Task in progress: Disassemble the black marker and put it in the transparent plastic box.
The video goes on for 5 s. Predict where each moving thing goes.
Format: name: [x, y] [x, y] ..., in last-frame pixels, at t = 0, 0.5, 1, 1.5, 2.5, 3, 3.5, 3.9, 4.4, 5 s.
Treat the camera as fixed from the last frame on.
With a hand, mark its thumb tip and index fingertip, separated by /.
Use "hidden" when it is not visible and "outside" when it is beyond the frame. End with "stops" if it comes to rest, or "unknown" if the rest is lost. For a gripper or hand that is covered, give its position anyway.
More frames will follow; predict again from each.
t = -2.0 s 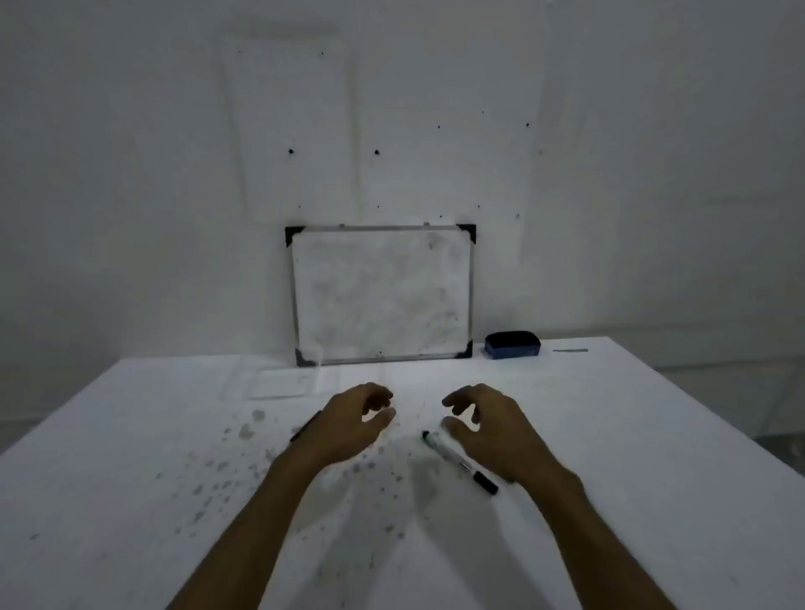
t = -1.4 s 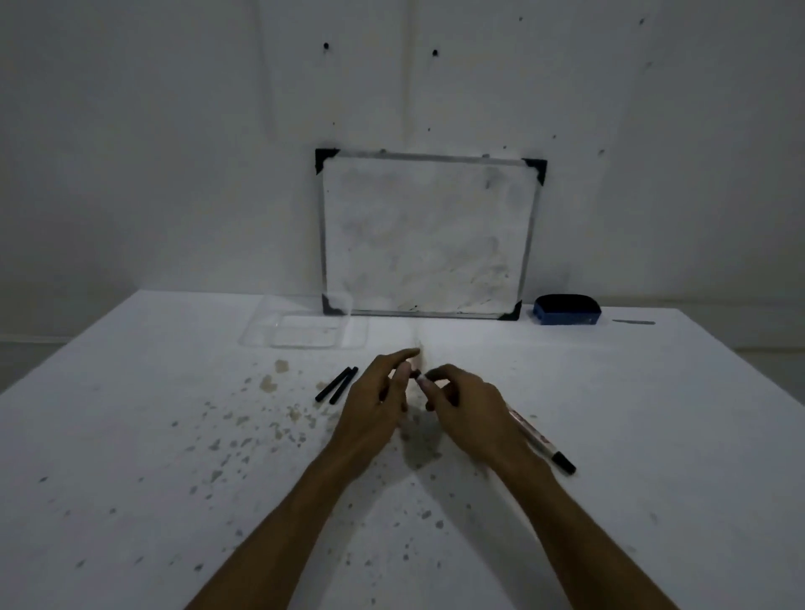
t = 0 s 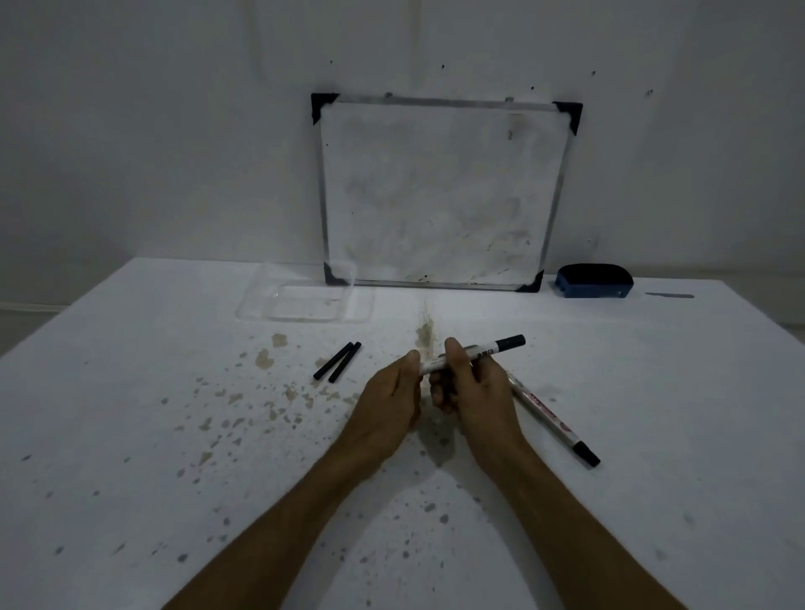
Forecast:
white marker with black cap: [468, 355] [466, 358] [467, 359] [484, 355] [424, 370] [483, 349] [477, 348] [451, 386] hidden hidden
black ink cartridge: hidden hidden hidden hidden hidden [413, 385] [405, 369] [407, 382] [349, 362] [297, 289]
small black marker end plug: hidden hidden hidden [397, 359] hidden hidden [421, 384] stops
left hand: [416, 351]/[420, 392] [424, 362]/[423, 398] [427, 362]/[425, 391] [410, 355]/[409, 375] [399, 362]/[444, 363] [418, 360]/[450, 374] [390, 372]/[405, 361] [397, 380]/[393, 380] [325, 323]/[341, 356] [269, 343]/[236, 324]
right hand: [450, 341]/[434, 369] [441, 345]/[432, 375] [445, 343]/[434, 373] [468, 337]/[447, 354] [383, 391]/[385, 396] [443, 348]/[442, 355] [474, 360]/[467, 378] [432, 394]/[448, 361] [368, 368]/[371, 362] [309, 287]/[316, 284]

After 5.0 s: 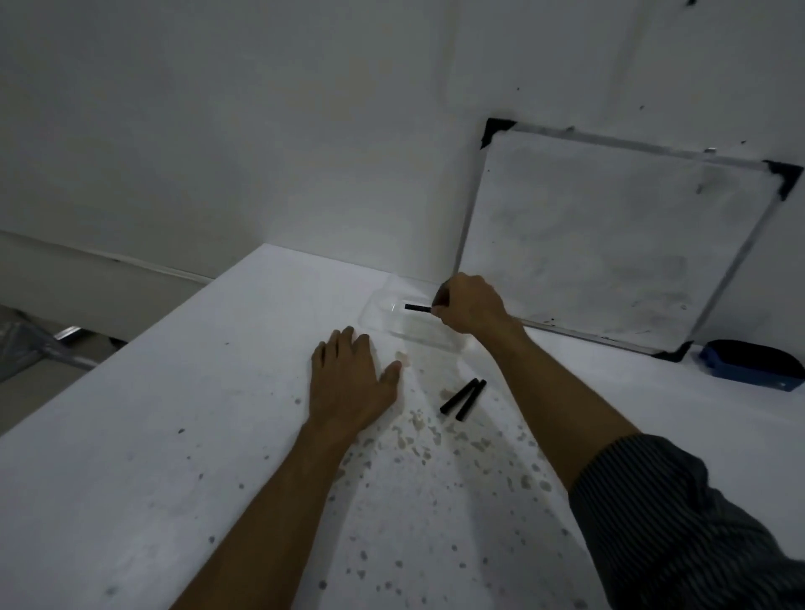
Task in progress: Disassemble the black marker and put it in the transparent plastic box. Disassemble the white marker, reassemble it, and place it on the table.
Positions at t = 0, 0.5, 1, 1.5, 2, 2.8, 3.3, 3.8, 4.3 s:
white marker with black cap: hidden [568, 441] [568, 441] [524, 434] [385, 353] [484, 376] [513, 416] [515, 420] [507, 400]
black ink cartridge: [459, 396] [459, 396] [459, 396] [458, 398] [457, 400] [590, 413] [597, 412] [602, 421] hidden
left hand: [396, 361]/[362, 333] [407, 361]/[383, 344] [541, 461]/[533, 429] [542, 471]/[542, 419] [387, 371]/[386, 375] [513, 391]/[521, 367] [548, 431]/[559, 413] [546, 438]/[553, 414] [526, 411]/[536, 402]
right hand: [438, 310]/[442, 307] [471, 304]/[472, 306] [587, 462]/[615, 444] [573, 457]/[560, 440] [453, 411]/[449, 389] [634, 401]/[615, 384] [630, 420]/[611, 411] [650, 424]/[640, 407] [565, 447]/[560, 415]

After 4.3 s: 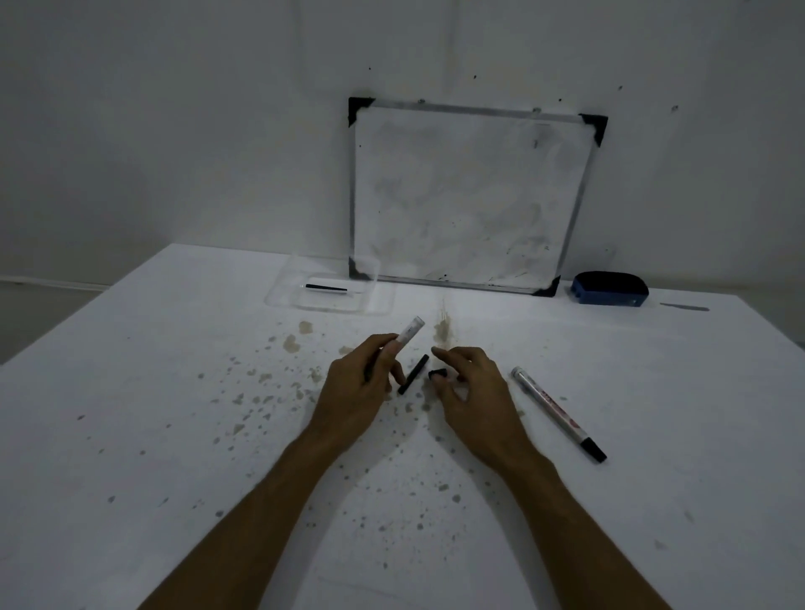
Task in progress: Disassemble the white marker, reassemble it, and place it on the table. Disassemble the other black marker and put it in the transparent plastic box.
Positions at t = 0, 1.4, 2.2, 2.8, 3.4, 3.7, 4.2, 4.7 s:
white marker with black cap: [395, 345] [410, 365] [409, 336] [489, 314] [519, 300] stops
marker with red label: [558, 414] [558, 414] [558, 414] [558, 414] [558, 414] [558, 414] [526, 384] [435, 347]
small black marker end plug: [438, 374] [451, 345] [432, 307] [475, 268] [490, 296] stops
small white marker end plug: [517, 372] [517, 372] [517, 372] [517, 372] [517, 372] [517, 372] [501, 364] hidden
left hand: [394, 344]/[406, 336] [412, 359]/[422, 360] [398, 337]/[419, 339] [472, 296]/[481, 310] [507, 343]/[487, 314] [507, 345]/[489, 318] [481, 361]/[480, 339] [386, 322]/[394, 325]
right hand: [437, 371]/[435, 346] [462, 343]/[458, 330] [440, 345]/[446, 321] [494, 322]/[494, 321] [540, 301]/[539, 293] [554, 323]/[559, 313] [516, 378]/[519, 370] [463, 336]/[442, 338]

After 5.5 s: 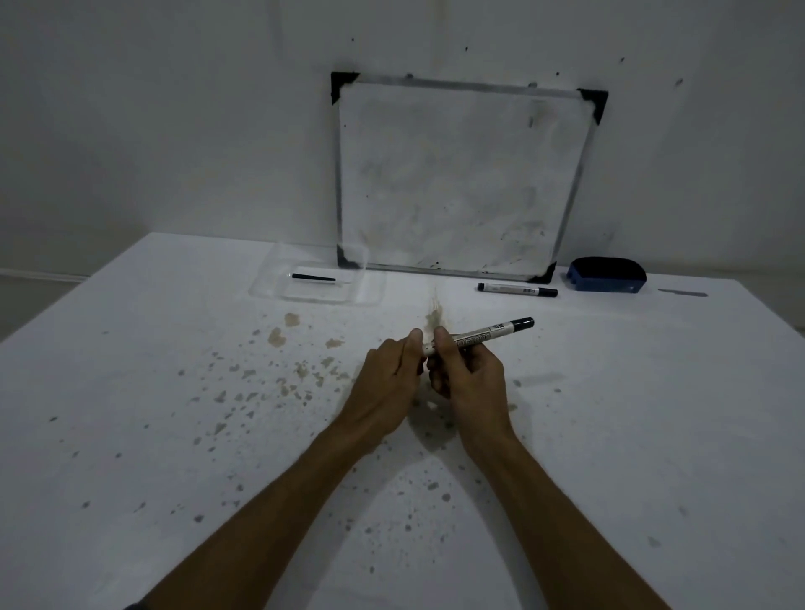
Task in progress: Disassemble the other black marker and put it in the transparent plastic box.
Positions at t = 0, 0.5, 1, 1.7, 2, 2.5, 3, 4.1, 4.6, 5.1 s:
marker with red label: [473, 337] [475, 342] [510, 349] [510, 318] [436, 333] [475, 331] [480, 334] hidden [445, 382] [445, 382]
black ink cartridge: hidden hidden hidden hidden [371, 377] [400, 365] [389, 337] [309, 313] [321, 266] [320, 267]
left hand: [413, 329]/[419, 368] [416, 337]/[419, 372] [364, 324]/[362, 356] [382, 323]/[432, 329] [370, 331]/[422, 327] [404, 334]/[430, 351] [383, 326]/[395, 348] [315, 317]/[321, 309] [322, 263]/[321, 263] [361, 253]/[358, 247]
right hand: [440, 328]/[429, 353] [439, 330]/[428, 353] [484, 327]/[469, 341] [458, 315]/[457, 319] [389, 344]/[401, 339] [433, 328]/[432, 334] [463, 341]/[454, 368] [350, 301]/[340, 302] [387, 298]/[383, 283] [411, 314]/[402, 303]

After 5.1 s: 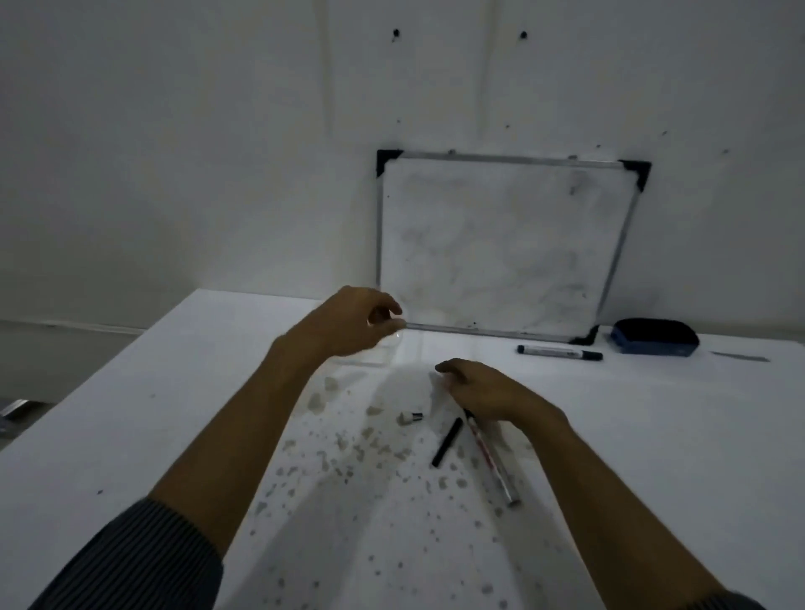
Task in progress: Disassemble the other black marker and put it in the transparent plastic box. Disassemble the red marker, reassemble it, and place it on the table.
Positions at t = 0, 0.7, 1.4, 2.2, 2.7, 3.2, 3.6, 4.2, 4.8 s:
marker with red label: [491, 458] [472, 436] [406, 415] [422, 430] [382, 396] [431, 429] [432, 436] stops
black ink cartridge: [447, 443] [441, 441] [436, 440] [468, 417] hidden hidden hidden hidden hidden
small white marker end plug: [410, 418] hidden hidden hidden [410, 419] [484, 405] [475, 409] [475, 408] [469, 418]
left hand: [402, 320]/[397, 312] [458, 453]/[453, 408] [411, 421]/[408, 397] [426, 437]/[424, 411] [382, 401]/[389, 398] [435, 429]/[441, 413] [438, 440]/[442, 423] [439, 440]/[443, 424] [434, 437]/[441, 433]
right hand: [450, 379]/[440, 366] [499, 446]/[505, 435] [455, 445]/[453, 434] [480, 414]/[469, 396] [412, 427]/[410, 407] [494, 402]/[484, 392] [487, 406]/[480, 400] [488, 403]/[483, 398] [474, 423]/[469, 408]

